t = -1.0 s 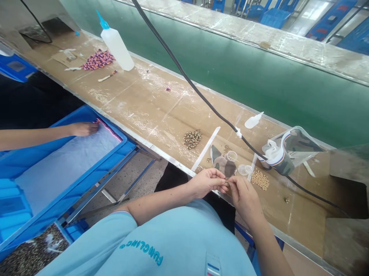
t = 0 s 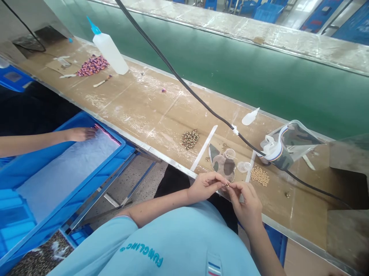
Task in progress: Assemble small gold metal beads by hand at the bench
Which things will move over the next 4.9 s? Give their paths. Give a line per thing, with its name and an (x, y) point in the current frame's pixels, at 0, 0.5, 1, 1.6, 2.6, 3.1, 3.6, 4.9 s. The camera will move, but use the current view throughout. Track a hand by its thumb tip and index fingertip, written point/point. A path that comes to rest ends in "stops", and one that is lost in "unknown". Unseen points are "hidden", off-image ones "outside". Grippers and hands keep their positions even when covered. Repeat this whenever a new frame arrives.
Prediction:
small gold metal bead piece: (227, 185) (228, 185) (227, 185) (217, 172) (209, 150) (209, 151) (210, 152) (212, 166)
left hand: (227, 184)/(226, 184) (226, 185)/(225, 186) (223, 185)/(224, 185) (216, 171)/(214, 170) (203, 152)/(206, 152) (204, 152)/(207, 153) (203, 153)/(209, 155) (207, 168)/(209, 168)
right hand: (230, 188)/(230, 188) (231, 189)/(229, 190) (228, 188)/(229, 189) (232, 183)/(233, 180) (213, 154)/(211, 151) (214, 155)/(208, 153) (213, 154)/(208, 154) (218, 169)/(216, 168)

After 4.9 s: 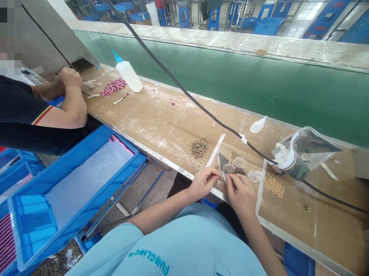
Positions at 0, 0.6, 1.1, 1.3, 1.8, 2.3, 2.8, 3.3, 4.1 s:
small gold metal bead piece: (222, 175) (222, 177) (224, 181) (228, 185) (233, 187) (232, 187) (231, 186) (229, 185) (232, 190)
left hand: (216, 177)/(219, 177) (216, 176)/(220, 176) (219, 182)/(222, 183) (223, 187)/(228, 189) (225, 189)/(232, 188) (224, 191)/(232, 191) (226, 187)/(228, 188) (230, 184)/(226, 181) (232, 190)/(229, 189)
right hand: (229, 178)/(226, 177) (240, 186)/(234, 183) (236, 192)/(234, 188) (240, 191)/(235, 187) (239, 192)/(234, 188) (239, 190)/(231, 187) (238, 190)/(232, 188) (236, 193)/(232, 189) (232, 193)/(234, 190)

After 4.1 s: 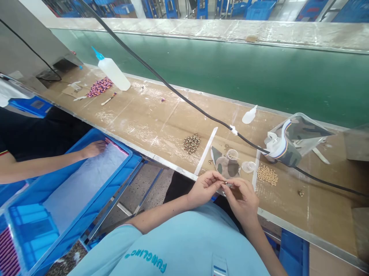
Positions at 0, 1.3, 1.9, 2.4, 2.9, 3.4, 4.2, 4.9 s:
left hand: (225, 182)/(222, 181) (219, 188)/(223, 191) (221, 190)/(226, 190) (214, 185)/(218, 185) (215, 187)/(222, 185) (220, 187)/(226, 185) (220, 184)/(225, 183) (221, 184)/(225, 184)
right hand: (225, 186)/(227, 183) (232, 189)/(228, 189) (232, 189)/(229, 188) (231, 187)/(230, 183) (228, 185)/(227, 181) (231, 183)/(226, 180) stops

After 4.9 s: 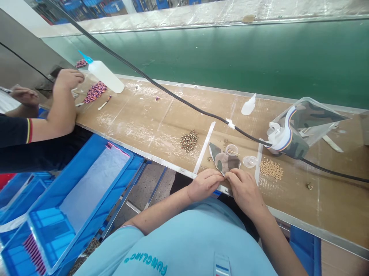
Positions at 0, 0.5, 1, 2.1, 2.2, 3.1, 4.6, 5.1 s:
left hand: (221, 181)/(225, 182) (220, 181)/(225, 181) (220, 176)/(224, 179) (216, 180)/(220, 181) (217, 180)/(220, 181) (222, 178)/(221, 176) (220, 181)/(222, 183) (219, 181)/(221, 182)

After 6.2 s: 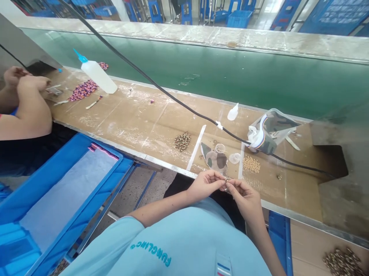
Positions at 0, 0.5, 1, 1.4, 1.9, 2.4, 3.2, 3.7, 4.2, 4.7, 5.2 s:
small gold metal bead piece: (225, 186) (229, 186) (214, 182) (253, 179) (277, 178) stops
left hand: (229, 182)/(224, 182) (232, 183)/(226, 184) (215, 176)/(215, 180) (216, 181)/(216, 183) (220, 185)/(224, 186) (198, 158)/(201, 158) (210, 168)/(206, 168) (212, 172)/(208, 171) stops
right hand: (227, 185)/(227, 184) (229, 185)/(228, 188) (220, 180)/(220, 186) (253, 179)/(253, 182) (274, 182)/(275, 180) (264, 180)/(266, 182) (214, 171)/(212, 171) (214, 173)/(213, 176) (214, 173)/(213, 176) (214, 173)/(213, 176) (211, 171)/(211, 175)

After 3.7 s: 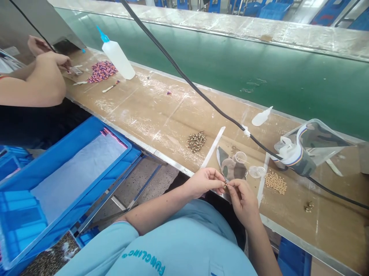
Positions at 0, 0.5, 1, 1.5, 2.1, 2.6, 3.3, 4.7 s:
small gold metal bead piece: (226, 183) (226, 184) (226, 184) (226, 185) (229, 186) (258, 194) (286, 194) (302, 202)
left hand: (229, 185)/(223, 182) (229, 186)/(222, 182) (230, 185)/(223, 181) (228, 185)/(221, 180) (232, 187)/(223, 182) (235, 189)/(226, 185) (234, 188)/(226, 185) (247, 186)/(241, 188)
right hand: (230, 185)/(227, 188) (230, 186)/(228, 188) (230, 185)/(227, 188) (227, 183)/(226, 187) (227, 187)/(225, 187) (257, 194)/(254, 193) (284, 195)/(280, 196) (244, 190)/(240, 188)

